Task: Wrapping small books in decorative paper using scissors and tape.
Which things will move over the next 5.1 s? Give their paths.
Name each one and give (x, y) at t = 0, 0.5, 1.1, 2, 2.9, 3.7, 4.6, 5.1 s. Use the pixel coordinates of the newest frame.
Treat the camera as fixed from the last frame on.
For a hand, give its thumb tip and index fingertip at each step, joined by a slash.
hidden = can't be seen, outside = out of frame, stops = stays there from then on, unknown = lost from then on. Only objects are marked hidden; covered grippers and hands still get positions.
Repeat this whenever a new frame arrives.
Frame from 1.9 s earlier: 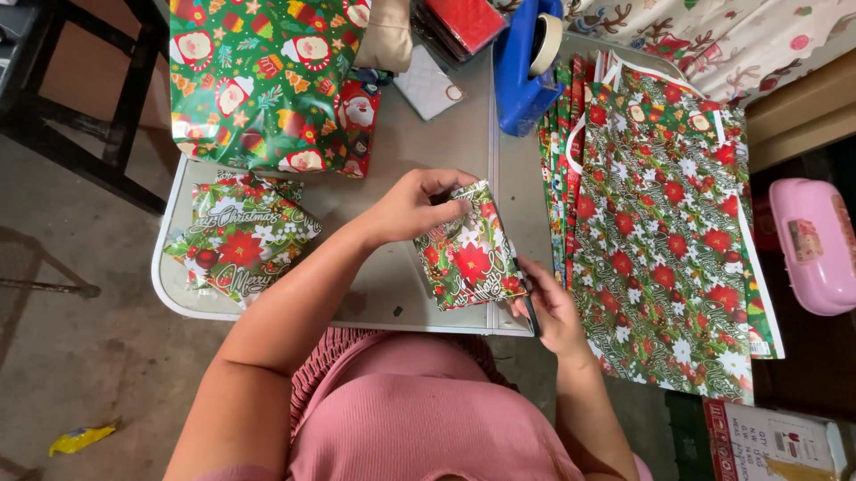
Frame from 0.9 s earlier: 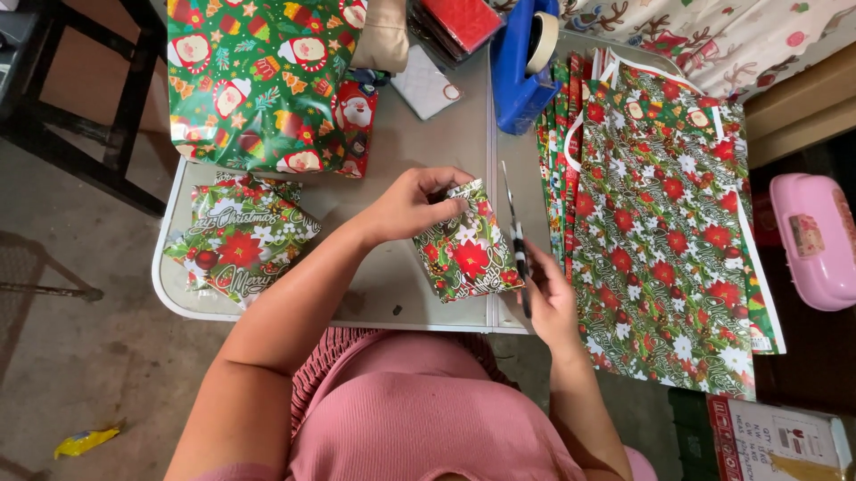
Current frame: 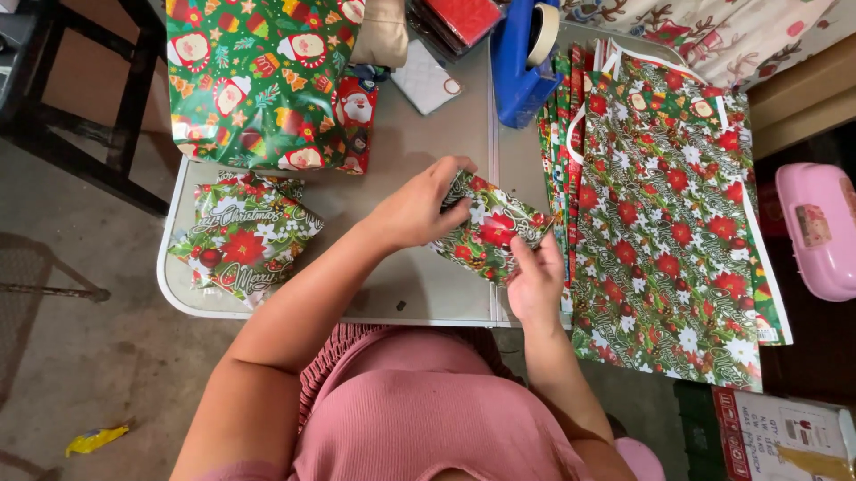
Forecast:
small book wrapped in poinsettia paper: (490, 230) (517, 209) (523, 211) (456, 228) (456, 247) stops
black-handled scissors: hidden hidden hidden (505, 228) (507, 260) (505, 252) (503, 243) (516, 244)
left hand: (466, 202)/(473, 165) (473, 208)/(486, 180) (469, 221)/(488, 191) (462, 186)/(464, 174) (471, 200)/(474, 198) (470, 199)/(471, 199) (469, 198)/(471, 197) (463, 195)/(472, 192)
right hand: (517, 238)/(525, 237) (554, 222)/(558, 211) (559, 224)/(565, 219) (517, 268)/(533, 249) (508, 290)/(512, 266) (509, 284)/(515, 259) (512, 280)/(517, 261) (517, 285)/(525, 262)

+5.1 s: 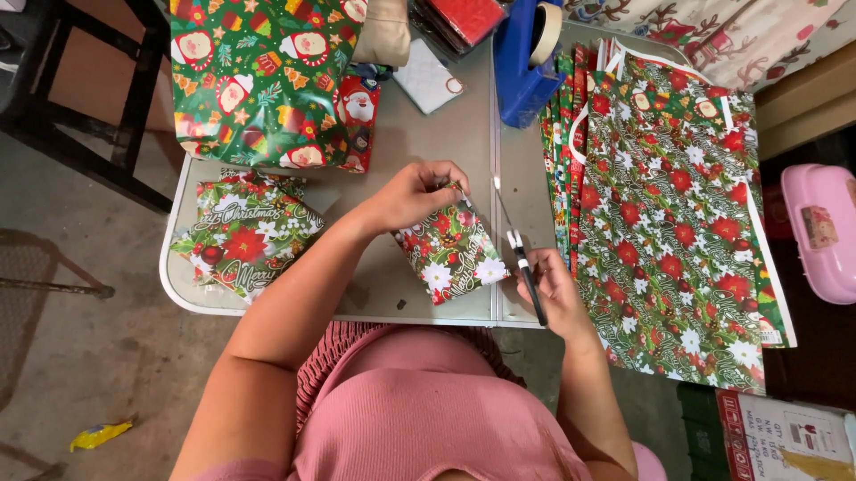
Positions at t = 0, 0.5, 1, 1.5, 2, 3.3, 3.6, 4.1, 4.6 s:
black-handled scissors: (516, 244) (504, 246) (494, 247) (501, 247) (505, 238) (540, 236) stops
left hand: (463, 196)/(472, 193) (454, 194)/(472, 174) (467, 201)/(469, 197) (475, 201)/(481, 206) (460, 176)/(458, 148) (465, 194)/(458, 183) (460, 197)/(453, 190) (462, 206)/(457, 180) (478, 214)/(475, 191)
right hand: (517, 286)/(526, 263) (514, 288)/(536, 257) (507, 287)/(532, 258) (512, 287)/(538, 261) (519, 275)/(544, 253) (461, 210)/(475, 193) (465, 195)/(467, 194) (469, 197)/(462, 192) (467, 196)/(460, 201)

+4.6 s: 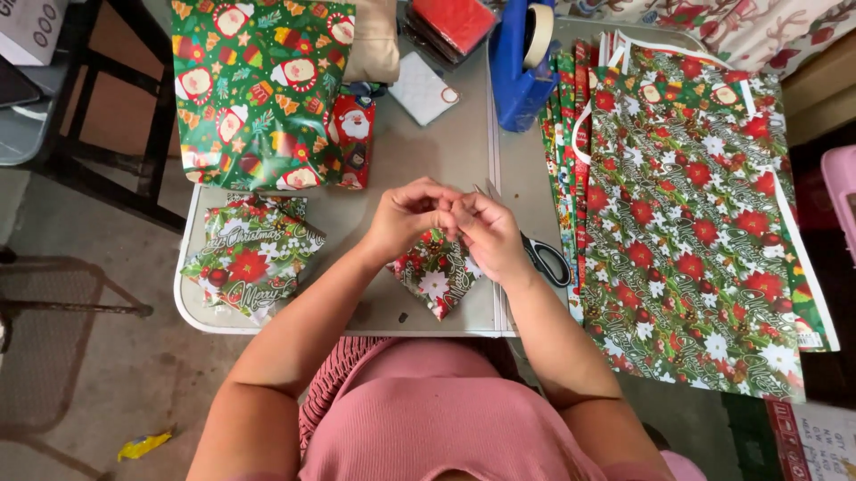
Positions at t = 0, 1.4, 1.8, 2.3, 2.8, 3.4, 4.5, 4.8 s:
small book wrapped in poinsettia paper: (435, 266) (435, 266) (435, 266) (435, 266) (435, 266) (422, 263) (419, 219) (364, 262)
stack of books wrapped in poinsettia paper: (251, 257) (251, 257) (251, 257) (251, 257) (251, 257) (251, 257) (267, 251) (284, 261)
left hand: (465, 224)/(461, 200) (455, 208)/(469, 195) (460, 209)/(460, 196) (448, 201)/(448, 202) (356, 260)/(361, 261) (218, 361)/(195, 348) (286, 275)/(215, 262) (306, 289)/(226, 244)
right hand: (453, 206)/(447, 211) (463, 205)/(455, 199) (461, 208)/(457, 203) (462, 203)/(455, 192) (510, 178)/(507, 178) (412, 290)/(446, 208) (438, 212)/(436, 206) (383, 244)/(376, 243)

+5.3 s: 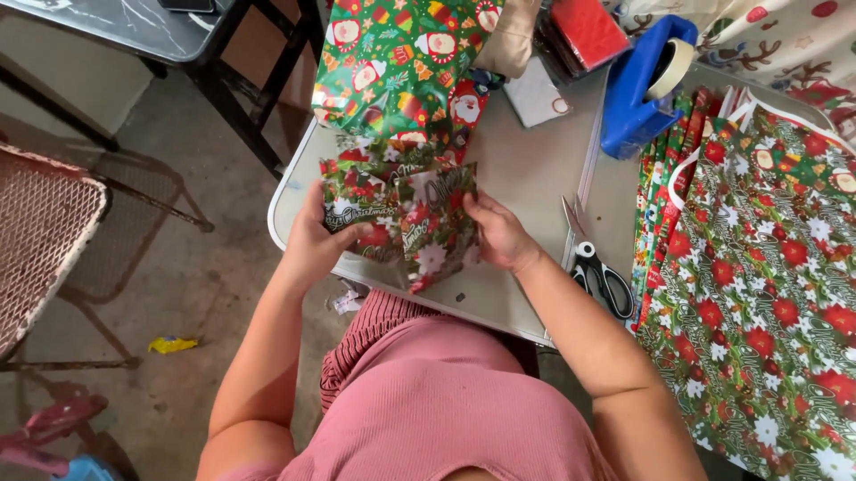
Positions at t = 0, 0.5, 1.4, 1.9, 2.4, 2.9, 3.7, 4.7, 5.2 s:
small book wrapped in poinsettia paper: (436, 224) (380, 207) (342, 156) (337, 164) (341, 183) (343, 172) stops
stack of books wrapped in poinsettia paper: (361, 203) (378, 188) (336, 147) (326, 153) (340, 188) (342, 176) stops
poinsettia wrapping paper sheet: (760, 307) (760, 307) (760, 307) (760, 307) (760, 307) (760, 307) (749, 297) (789, 326) (726, 292)
left hand: (363, 229)/(336, 188) (382, 225)/(349, 164) (354, 179)/(337, 145) (348, 219)/(335, 183) (209, 233)/(209, 228) (338, 280)/(334, 269) (350, 299)/(348, 289) (427, 290)/(434, 287) (597, 257)/(601, 215)
right hand: (463, 194)/(449, 186) (387, 217)/(422, 150) (398, 246)/(399, 243) (350, 198)/(369, 196) (362, 179)/(379, 187) (470, 239)/(471, 206) (816, 366)/(845, 378) outside (849, 364)/(833, 351)

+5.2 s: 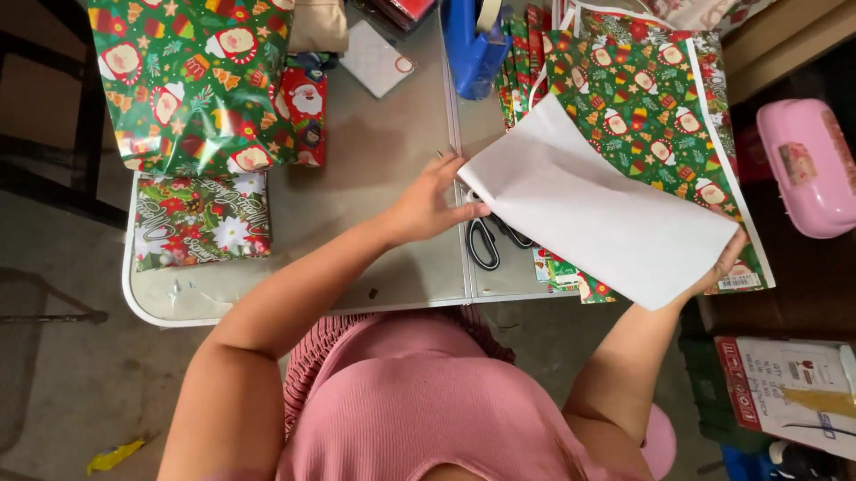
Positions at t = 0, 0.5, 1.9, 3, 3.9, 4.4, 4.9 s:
poinsettia wrapping paper sheet: (595, 207) (563, 172) (587, 231) (597, 216) (627, 211) (607, 218) (614, 222)
left hand: (484, 212)/(474, 169) (454, 160)/(441, 172) (489, 222)/(490, 216) (504, 224)/(503, 201) (527, 217)/(526, 192) (532, 204)/(523, 171) (555, 182)/(528, 169)
right hand: (714, 224)/(701, 217) (654, 248)/(634, 223) (645, 336)/(654, 327) (707, 278)/(690, 273) (689, 293)/(700, 288) (666, 297)/(687, 287) (669, 303)/(694, 292)

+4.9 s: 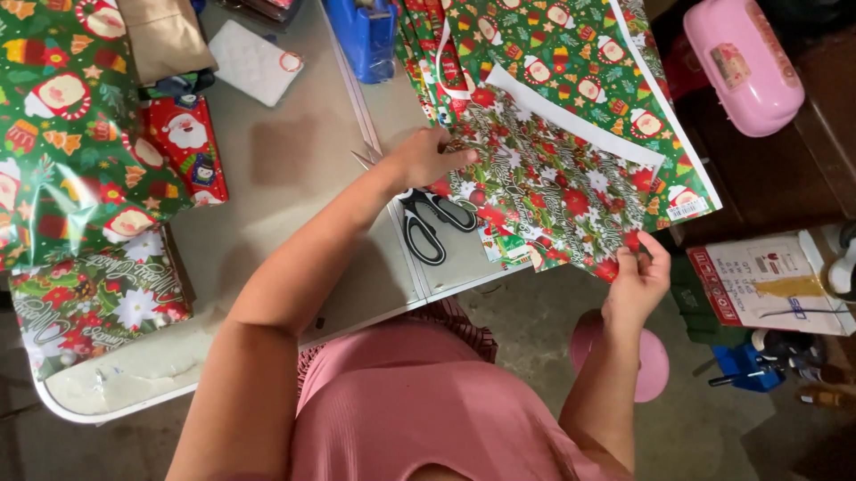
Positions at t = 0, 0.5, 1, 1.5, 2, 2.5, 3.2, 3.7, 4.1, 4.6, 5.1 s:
black-handled scissors: (404, 192) (404, 192) (404, 192) (404, 192) (403, 197) (402, 201) (434, 193) (533, 191) hidden hidden hidden
poinsettia wrapping paper sheet: (551, 180) (528, 182) (505, 218) (494, 222) (434, 234) (382, 311) outside (369, 307) (415, 209) (429, 196) (411, 205)
left hand: (478, 156)/(451, 145) (441, 151)/(423, 163) (430, 168)/(400, 174) (433, 165)/(412, 161) (368, 184)/(354, 183) (310, 344)/(312, 338) (62, 331)/(49, 344) (306, 401)/(292, 397) (304, 212)/(290, 193) (315, 186)/(282, 185) (289, 202)/(257, 208)
right hand: (622, 249)/(644, 233) (589, 265)/(598, 246) (521, 128)/(529, 115) (521, 106)/(528, 90) (483, 130)/(471, 123) (415, 194)/(410, 192) (431, 201)/(429, 183) (525, 206)/(547, 102) (521, 189)/(505, 139) (523, 117)/(539, 100) (525, 115)/(539, 95)

